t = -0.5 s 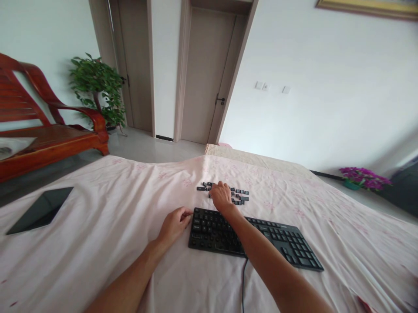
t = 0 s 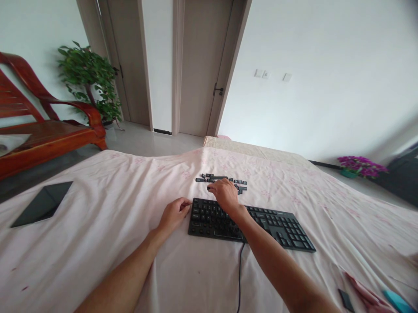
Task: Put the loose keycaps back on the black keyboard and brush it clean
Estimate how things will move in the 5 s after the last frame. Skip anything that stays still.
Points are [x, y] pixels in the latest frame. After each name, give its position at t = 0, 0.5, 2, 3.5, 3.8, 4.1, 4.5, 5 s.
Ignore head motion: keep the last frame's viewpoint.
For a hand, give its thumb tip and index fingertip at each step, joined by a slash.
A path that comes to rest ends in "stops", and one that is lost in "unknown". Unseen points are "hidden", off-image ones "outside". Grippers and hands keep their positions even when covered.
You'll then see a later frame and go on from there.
black keycap: hidden hidden hidden [209, 193] [219, 216] hidden hidden hidden
right hand: [210, 190]/[210, 190] [217, 221]/[217, 222] [222, 196]/[217, 195] [212, 194]/[209, 192] [223, 218]/[218, 215] [220, 221]/[219, 222] [220, 221]/[220, 225] [226, 227]/[217, 219]

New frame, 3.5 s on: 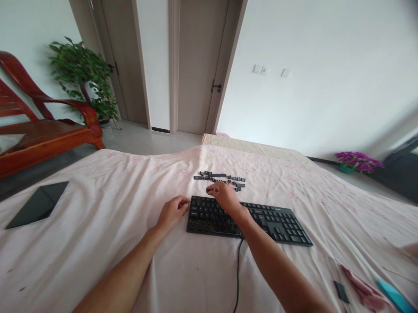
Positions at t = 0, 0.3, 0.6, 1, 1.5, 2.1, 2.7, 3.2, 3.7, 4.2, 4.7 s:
black keycap: [208, 190] [218, 214] hidden hidden hidden hidden hidden hidden hidden hidden hidden
left hand: [188, 205]/[190, 203] [187, 205]/[190, 202] [187, 205]/[190, 203] [187, 205]/[190, 203] [187, 205]/[190, 203] [189, 204]/[190, 199] [196, 199]/[195, 192] [195, 201]/[195, 192] [190, 193]/[193, 191] stops
right hand: [210, 191]/[207, 190] [221, 215]/[217, 212] [219, 218]/[217, 219] [219, 218]/[218, 222] [224, 224]/[216, 216] [287, 213]/[288, 203] [299, 220]/[299, 214] [299, 222]/[298, 216] [227, 188]/[224, 189] [215, 182]/[215, 184] [211, 189]/[210, 188]

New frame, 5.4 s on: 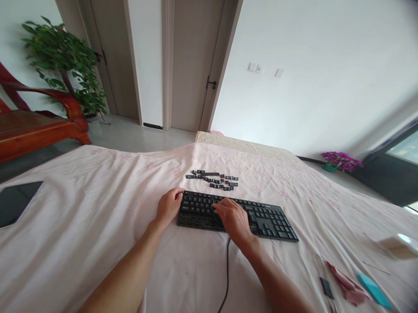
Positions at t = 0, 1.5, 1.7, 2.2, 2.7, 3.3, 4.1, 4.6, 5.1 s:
black keycap: hidden hidden hidden hidden hidden [212, 183] [218, 212] hidden hidden
right hand: [216, 210]/[212, 208] [216, 215]/[213, 213] [217, 216]/[213, 213] [222, 220]/[212, 213] [214, 182]/[214, 185] [213, 182]/[212, 183] [221, 216]/[217, 211] [220, 216]/[218, 214] [224, 219]/[218, 212]

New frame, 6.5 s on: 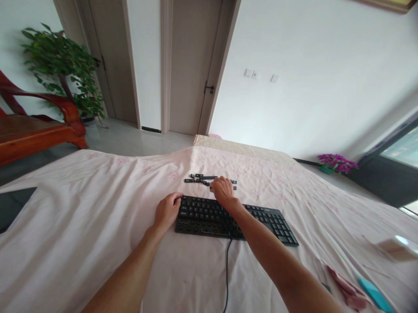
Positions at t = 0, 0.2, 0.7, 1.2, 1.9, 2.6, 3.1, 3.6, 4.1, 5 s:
black keycap: hidden [214, 194] [223, 218] [222, 218] hidden hidden hidden hidden hidden hidden
black keycap: hidden hidden hidden hidden hidden hidden [216, 189] [216, 189] [231, 211] [227, 218]
right hand: [213, 189]/[212, 189] [217, 195]/[214, 192] [226, 219]/[222, 217] [224, 219]/[222, 220] [228, 222]/[221, 221] [224, 189]/[222, 190] [219, 189]/[216, 190] [218, 190]/[215, 189] [233, 212]/[229, 208] [230, 219]/[226, 219]

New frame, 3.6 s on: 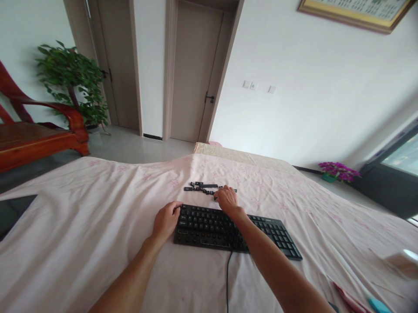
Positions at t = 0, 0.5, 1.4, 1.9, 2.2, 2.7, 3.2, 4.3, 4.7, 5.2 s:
black keycap: [216, 197] [230, 221] [227, 229] [227, 229] [228, 229] [227, 230] hidden hidden hidden hidden
left hand: [178, 209]/[182, 204] [179, 209]/[182, 206] [179, 209]/[182, 205] [179, 209]/[182, 205] [179, 210]/[182, 205] [179, 210]/[182, 206] [179, 210]/[182, 205] [199, 231]/[200, 212] [201, 232]/[200, 213] [205, 238]/[209, 216]
right hand: [217, 198]/[215, 198] [233, 222]/[229, 218] [230, 230]/[226, 230] [231, 231]/[226, 228] [232, 231]/[227, 228] [230, 231]/[227, 230] [230, 236]/[227, 235] [262, 237]/[256, 226] stops

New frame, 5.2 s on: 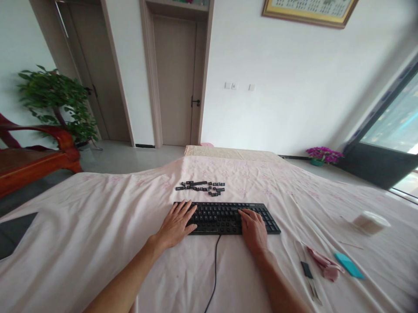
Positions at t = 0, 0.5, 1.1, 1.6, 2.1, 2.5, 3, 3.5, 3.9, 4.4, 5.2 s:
black keycap: hidden hidden [209, 193] [193, 201] [190, 203] [191, 202] stops
left hand: [194, 225]/[197, 207] [176, 209]/[176, 200] [170, 207]/[174, 203] [186, 198]/[188, 197] [188, 201]/[189, 199] [189, 202]/[190, 199] [188, 204]/[188, 200] [191, 204]/[187, 198] [191, 205]/[186, 201] [189, 205]/[186, 204] [193, 205]/[192, 201]
right hand: [244, 218]/[239, 210] [228, 201]/[225, 199] [209, 192]/[211, 194] [194, 202]/[192, 198] [192, 205]/[189, 198] [193, 205]/[192, 196] [193, 205]/[192, 199] [193, 206]/[193, 200] [193, 206]/[193, 199] [193, 205]/[191, 201] [197, 204]/[195, 201]

